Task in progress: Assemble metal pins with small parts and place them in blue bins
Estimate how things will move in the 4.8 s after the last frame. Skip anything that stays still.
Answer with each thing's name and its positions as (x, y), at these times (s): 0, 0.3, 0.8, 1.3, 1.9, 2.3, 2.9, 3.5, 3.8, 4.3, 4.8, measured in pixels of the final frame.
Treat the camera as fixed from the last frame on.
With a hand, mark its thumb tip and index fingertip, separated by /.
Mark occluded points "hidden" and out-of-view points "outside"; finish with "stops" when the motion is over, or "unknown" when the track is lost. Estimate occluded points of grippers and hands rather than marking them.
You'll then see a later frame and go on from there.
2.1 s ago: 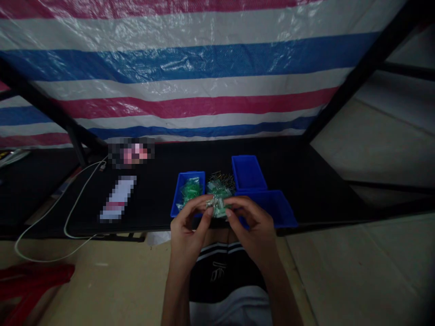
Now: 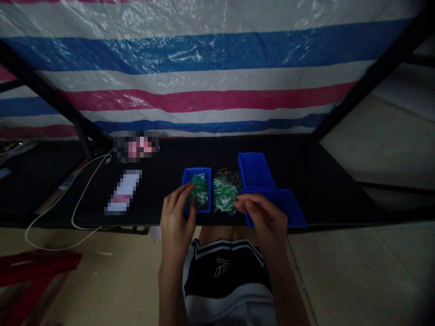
small clear bag of green parts: hidden hidden (223, 186) (222, 182) (227, 202) (229, 208) (225, 203) (224, 202) (224, 205) stops
left hand: (193, 201)/(196, 185) (194, 203)/(201, 197) (190, 199)/(195, 190) (183, 200)/(187, 194) (218, 203)/(218, 207) (215, 198)/(221, 200) (218, 203)/(216, 200) (213, 200)/(214, 203) (218, 203)/(215, 216) (220, 202)/(213, 213) (216, 203)/(218, 205)
right hand: (247, 199)/(238, 199) (250, 197)/(241, 197) (225, 188)/(217, 178) (225, 177)/(222, 178) (235, 203)/(234, 206) (247, 198)/(237, 200) (233, 203)/(232, 204) (231, 204)/(234, 186) (229, 201)/(228, 194) (230, 204)/(232, 216) (238, 203)/(230, 203)

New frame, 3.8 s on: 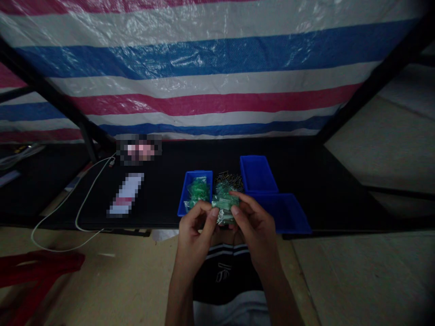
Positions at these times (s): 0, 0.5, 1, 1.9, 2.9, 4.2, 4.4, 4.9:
small clear bag of green parts: (225, 210) (225, 211) (227, 213) (183, 192) (199, 188) stops
small clear bag of green parts: hidden hidden hidden hidden hidden (224, 195) (226, 200) (226, 217)
left hand: (219, 208)/(216, 222) (220, 207)/(214, 218) (217, 208)/(219, 210) (177, 200)/(169, 190) (202, 201)/(205, 192) (188, 203)/(194, 201) (190, 204)/(196, 200) (218, 208)/(215, 223)
right hand: (230, 206)/(229, 199) (231, 209)/(233, 221) (240, 208)/(231, 208) (247, 202)/(239, 200) (247, 202)/(238, 201) (230, 192)/(230, 193) (233, 193)/(234, 193) (234, 210)/(234, 203)

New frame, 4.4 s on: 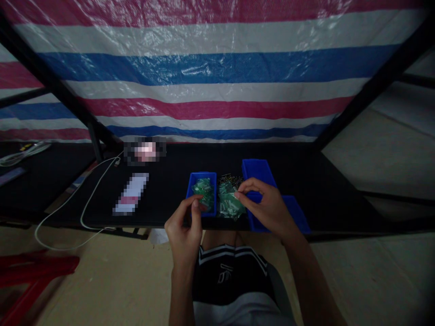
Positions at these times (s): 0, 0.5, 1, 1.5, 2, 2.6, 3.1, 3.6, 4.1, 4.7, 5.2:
small clear bag of green parts: (230, 199) (231, 215) (228, 211) (230, 200) (230, 201) (232, 208) (232, 215) (233, 217) (234, 217) (229, 213) (225, 208)
left hand: (198, 202)/(202, 199) (223, 206)/(220, 221) (211, 203)/(227, 209) (226, 207)/(223, 201) (225, 205)/(226, 221) (227, 205)/(227, 223) (227, 204)/(227, 227) (230, 207)/(227, 231) (230, 207)/(227, 233) (224, 204)/(219, 223) (215, 203)/(213, 220)
right hand: (237, 192)/(238, 192) (239, 208)/(239, 202) (244, 206)/(234, 207) (236, 206)/(240, 189) (238, 204)/(231, 209) (237, 206)/(237, 221) (235, 208)/(235, 225) (236, 211)/(235, 227) (239, 210)/(239, 229) (234, 206)/(240, 226) (235, 204)/(232, 216)

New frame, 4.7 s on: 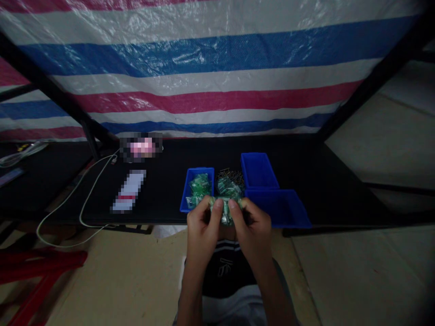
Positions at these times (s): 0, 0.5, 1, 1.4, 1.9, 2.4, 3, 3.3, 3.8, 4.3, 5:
small clear bag of green parts: (226, 210) (222, 205) (188, 189) (199, 187) stops
small clear bag of green parts: hidden hidden hidden hidden hidden (227, 185) (227, 185) (220, 197) (223, 207) (226, 215) (229, 218)
left hand: (220, 200)/(216, 219) (211, 200)/(209, 217) (177, 196)/(184, 205) (188, 194)/(181, 185) (187, 197)/(192, 194) (188, 197)/(193, 196) (191, 196)/(196, 196) (210, 200)/(215, 206) (215, 204)/(213, 224) (225, 203)/(221, 223) (228, 203)/(223, 225)
right hand: (230, 202)/(237, 223) (232, 201)/(229, 213) (240, 197)/(232, 204) (241, 197)/(233, 204) (239, 194)/(237, 194) (228, 189)/(220, 176) (232, 175)/(228, 177) (233, 194)/(233, 194) (233, 202)/(232, 217) (231, 202)/(235, 222) (233, 203)/(235, 225)

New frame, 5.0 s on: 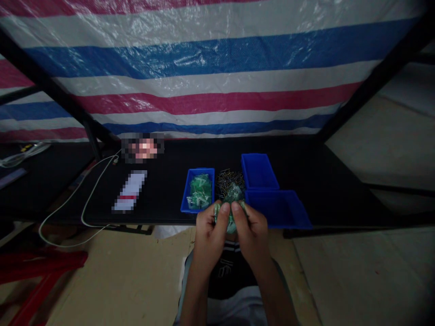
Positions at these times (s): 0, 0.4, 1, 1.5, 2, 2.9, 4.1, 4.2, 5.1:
small clear bag of green parts: (229, 218) (229, 216) (228, 216) (220, 208) (222, 203) (224, 205) (223, 201) (213, 199) (190, 194)
left hand: (228, 203)/(223, 225) (227, 203)/(222, 225) (225, 200)/(220, 224) (214, 203)/(212, 218) (216, 207)/(213, 195) (220, 203)/(218, 216) (218, 202)/(218, 217) (215, 201)/(215, 216) (189, 197)/(183, 196)
right hand: (233, 204)/(236, 226) (232, 204)/(234, 224) (231, 201)/(234, 221) (228, 202)/(229, 213) (230, 204)/(232, 191) (232, 203)/(230, 206) (239, 206)/(236, 207) (246, 215)/(230, 223) unknown

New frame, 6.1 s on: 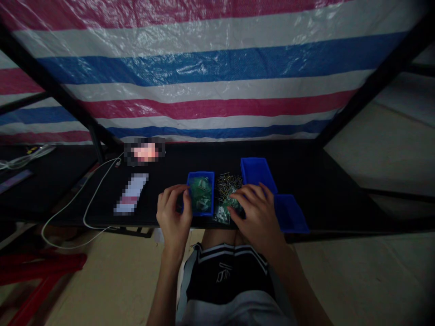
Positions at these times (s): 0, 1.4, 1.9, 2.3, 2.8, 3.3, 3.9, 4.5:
small clear bag of green parts: (228, 207) (231, 194) (229, 200) (229, 202) (234, 203) (228, 204) stops
left hand: (187, 193)/(190, 190) (225, 183)/(227, 200) (224, 192)/(224, 208) (224, 195)/(222, 213) (231, 195)/(230, 212) (227, 195)/(223, 213) (225, 199)/(220, 217) (226, 199)/(222, 218)
right hand: (231, 205)/(229, 199) (243, 189)/(242, 193) (233, 196)/(232, 205) (235, 196)/(238, 211) (240, 196)/(243, 214) (232, 197)/(233, 212) (231, 199)/(235, 216) (234, 199)/(236, 216)

